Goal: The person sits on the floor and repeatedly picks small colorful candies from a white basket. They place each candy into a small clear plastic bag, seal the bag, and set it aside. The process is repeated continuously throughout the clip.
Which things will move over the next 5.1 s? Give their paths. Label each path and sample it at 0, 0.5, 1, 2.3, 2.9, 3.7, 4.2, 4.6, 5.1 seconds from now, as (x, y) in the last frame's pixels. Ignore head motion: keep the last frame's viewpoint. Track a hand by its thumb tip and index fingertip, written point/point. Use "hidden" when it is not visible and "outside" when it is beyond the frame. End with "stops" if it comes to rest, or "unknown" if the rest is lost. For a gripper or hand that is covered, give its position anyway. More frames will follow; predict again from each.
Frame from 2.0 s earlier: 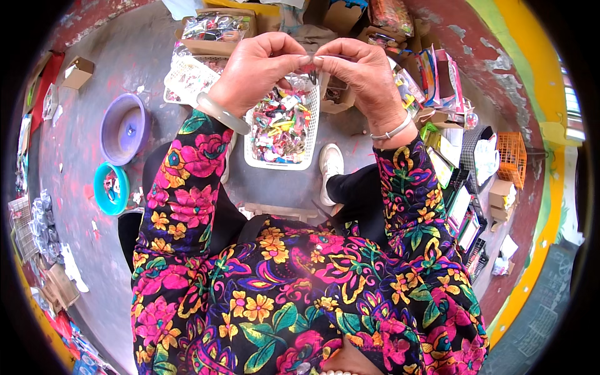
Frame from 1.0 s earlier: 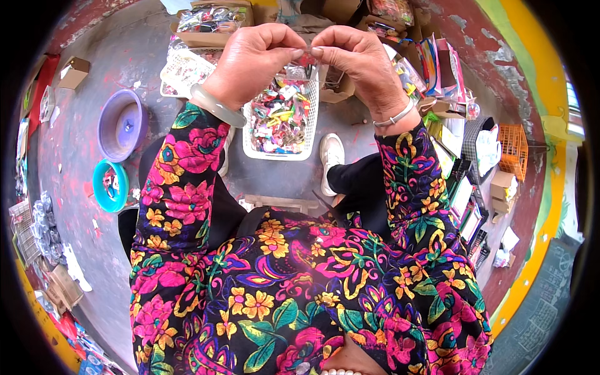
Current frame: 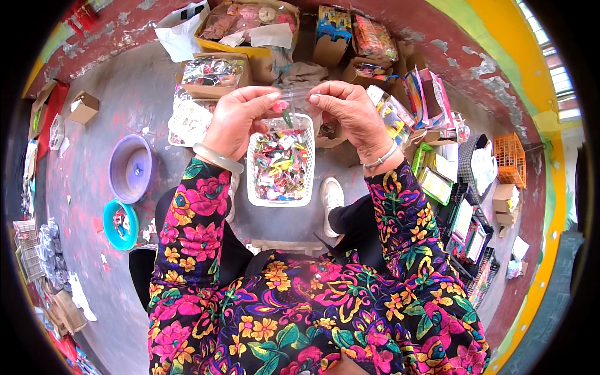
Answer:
small clear plastic bag with pink and green items: (292, 107) (287, 113) (292, 121) (294, 118) (288, 119) (291, 99) (283, 95) stops
left hand: (270, 90)/(278, 95) (282, 101)/(286, 104) (283, 106)/(287, 107) (286, 103)/(290, 102) (286, 107)/(287, 105) (284, 100)/(288, 103) (278, 98)/(285, 103) (275, 97)/(282, 101) (275, 94)/(281, 98)
right hand: (316, 98)/(310, 98) (307, 105)/(301, 104) (305, 114)/(301, 112) (300, 107)/(299, 106) (296, 109)/(294, 107) (292, 104)/(294, 102) (286, 104)/(291, 104) (282, 97)/(290, 99) (284, 96)/(285, 99)

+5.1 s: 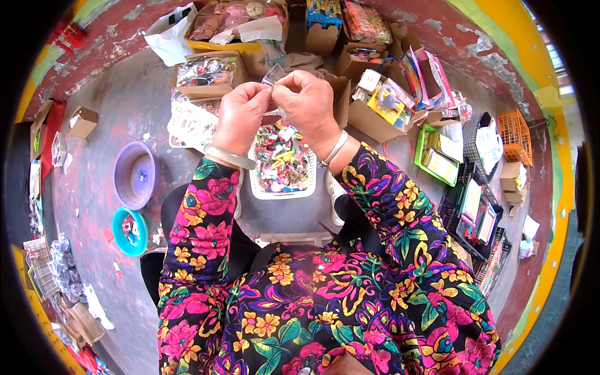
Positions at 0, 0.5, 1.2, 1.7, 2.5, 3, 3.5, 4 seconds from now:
small clear plastic bag with pink and green items: (273, 86) (227, 72) (237, 87) (231, 89) (274, 102) (288, 116) stops
green oval candy-like item: hidden hidden hidden hidden (298, 90) (291, 106) hidden hidden
left hand: (267, 87)/(274, 90) (216, 76)/(220, 74) (224, 91)/(228, 89) (225, 90)/(229, 90) (264, 105)/(262, 104) (281, 113)/(278, 110) (283, 112)/(281, 110) (281, 108)/(282, 104)
right hand: (276, 88)/(278, 91) (282, 94)/(280, 94) (276, 137)/(278, 136) (277, 135)/(276, 137) (314, 87)/(308, 79) (305, 103)/(299, 96) (303, 110)/(296, 108) (302, 104)/(295, 101)

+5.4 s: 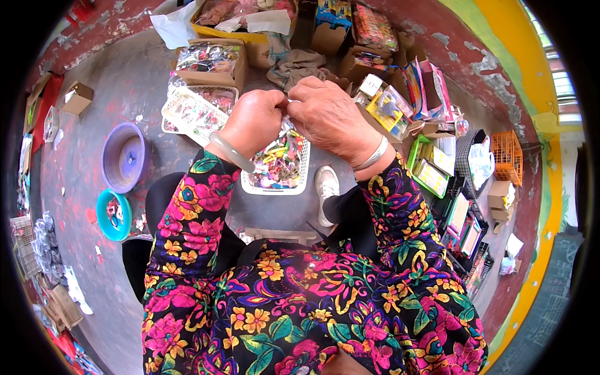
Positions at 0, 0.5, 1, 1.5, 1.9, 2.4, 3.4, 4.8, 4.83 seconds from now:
small clear plastic bag with pink and green items: (287, 120) (291, 110) (290, 102) (294, 103) (297, 107) (293, 101) (294, 107) (304, 112) (304, 111)
green oval candy-like item: hidden hidden (295, 105) (298, 104) (300, 110) (301, 106) (301, 109) (307, 115) (305, 114)
left hand: (279, 106)/(281, 105) (280, 103)/(285, 101) (284, 102)/(284, 86) (284, 102)/(288, 90) (285, 111)/(290, 100) (283, 92)/(283, 85) (288, 99)/(288, 98) (292, 100)/(293, 99) (293, 100)/(293, 99)
right hand: (298, 116)/(300, 114) (297, 109)/(295, 102) (299, 103)/(293, 95) (302, 95)/(297, 91) (304, 97)/(304, 95) (304, 91)/(303, 92) (301, 96)/(297, 94) stops

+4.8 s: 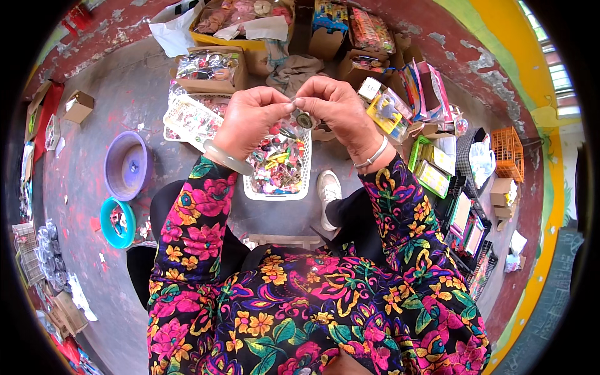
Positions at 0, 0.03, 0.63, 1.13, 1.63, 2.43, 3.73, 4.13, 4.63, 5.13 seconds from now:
small clear plastic bag with pink and green items: (302, 118) (301, 118) (306, 114) (296, 115) (289, 101) (293, 104) (297, 104) (289, 99) (283, 95) (289, 95)
green oval candy-like item: (305, 121) (303, 120) (307, 118) (299, 118) (297, 107) (301, 109) (310, 110) (305, 104) stops
left hand: (290, 107)/(290, 106) (291, 107)/(290, 106) (290, 101)/(294, 102) (286, 106)/(288, 104) (277, 95)/(280, 92) (285, 93)/(286, 99) (279, 95)/(282, 97) (263, 84)/(275, 89) (263, 87)/(269, 88) (275, 96)/(279, 97)
right hand: (298, 102)/(297, 103) (298, 102)/(298, 102) (306, 97)/(303, 98) (297, 102)/(297, 102) (301, 95)/(298, 96) (300, 100)/(303, 98) (307, 85)/(306, 89) (313, 80)/(307, 86) (307, 84)/(305, 89) (312, 83)/(311, 88)

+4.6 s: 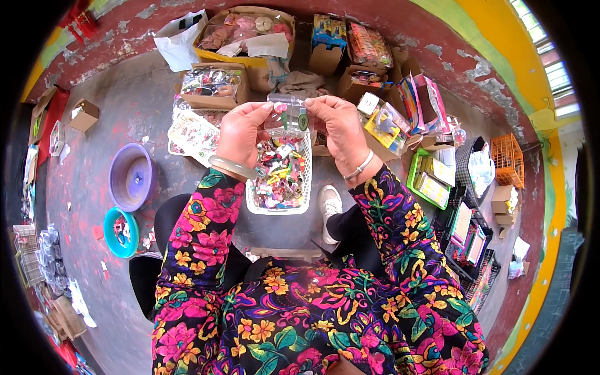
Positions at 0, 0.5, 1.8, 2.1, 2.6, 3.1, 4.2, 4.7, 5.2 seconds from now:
small clear plastic bag with pink and green items: (287, 112) (292, 112) (211, 146) hidden hidden hidden hidden hidden hidden
left hand: (268, 104)/(273, 105) (279, 113)/(282, 114) (201, 148)/(201, 145) (215, 155)/(212, 153) (228, 94)/(235, 96) (214, 90)/(220, 96) (236, 111)/(241, 118) (244, 112)/(249, 121) (253, 113)/(257, 120)
right hand: (309, 102)/(308, 106) (314, 100)/(313, 106) (309, 106)/(302, 111) (304, 108)/(298, 113) (318, 98)/(309, 103) (417, 208)/(411, 207) (348, 230)/(349, 230) stops

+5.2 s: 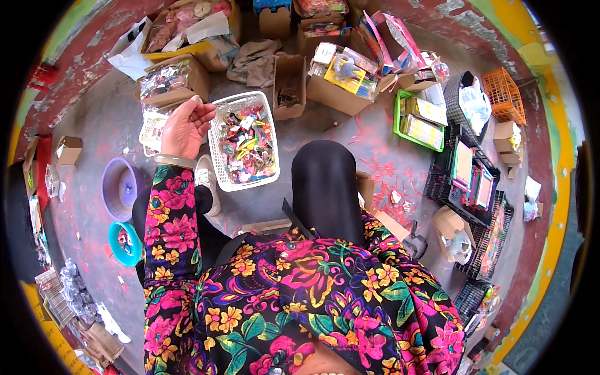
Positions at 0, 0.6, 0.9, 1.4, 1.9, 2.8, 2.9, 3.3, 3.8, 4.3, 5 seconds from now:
empty small clear plastic bag: hidden (389, 152) (303, 90) (227, 104) (237, 125) (241, 125) (241, 126) (240, 127) (241, 124) (238, 124) (241, 110)
left hand: (192, 99)/(199, 104) (203, 94)/(212, 101) (213, 91)/(224, 88) (213, 103)/(219, 101) (224, 110)/(227, 112) (229, 117)/(238, 117) (229, 118)/(238, 118) (230, 117)/(239, 119) (228, 117)/(236, 119) (228, 117)/(236, 120) (231, 109)/(227, 106)
right hand: (342, 190)/(345, 189) (387, 153)/(384, 158) (324, 91)/(314, 90) (234, 94)/(231, 98) (243, 110)/(242, 114) (246, 114)/(247, 117) (245, 115)/(247, 120) (241, 119)/(245, 124) (244, 115)/(245, 120) (240, 117)/(243, 120) (247, 102)/(249, 105)

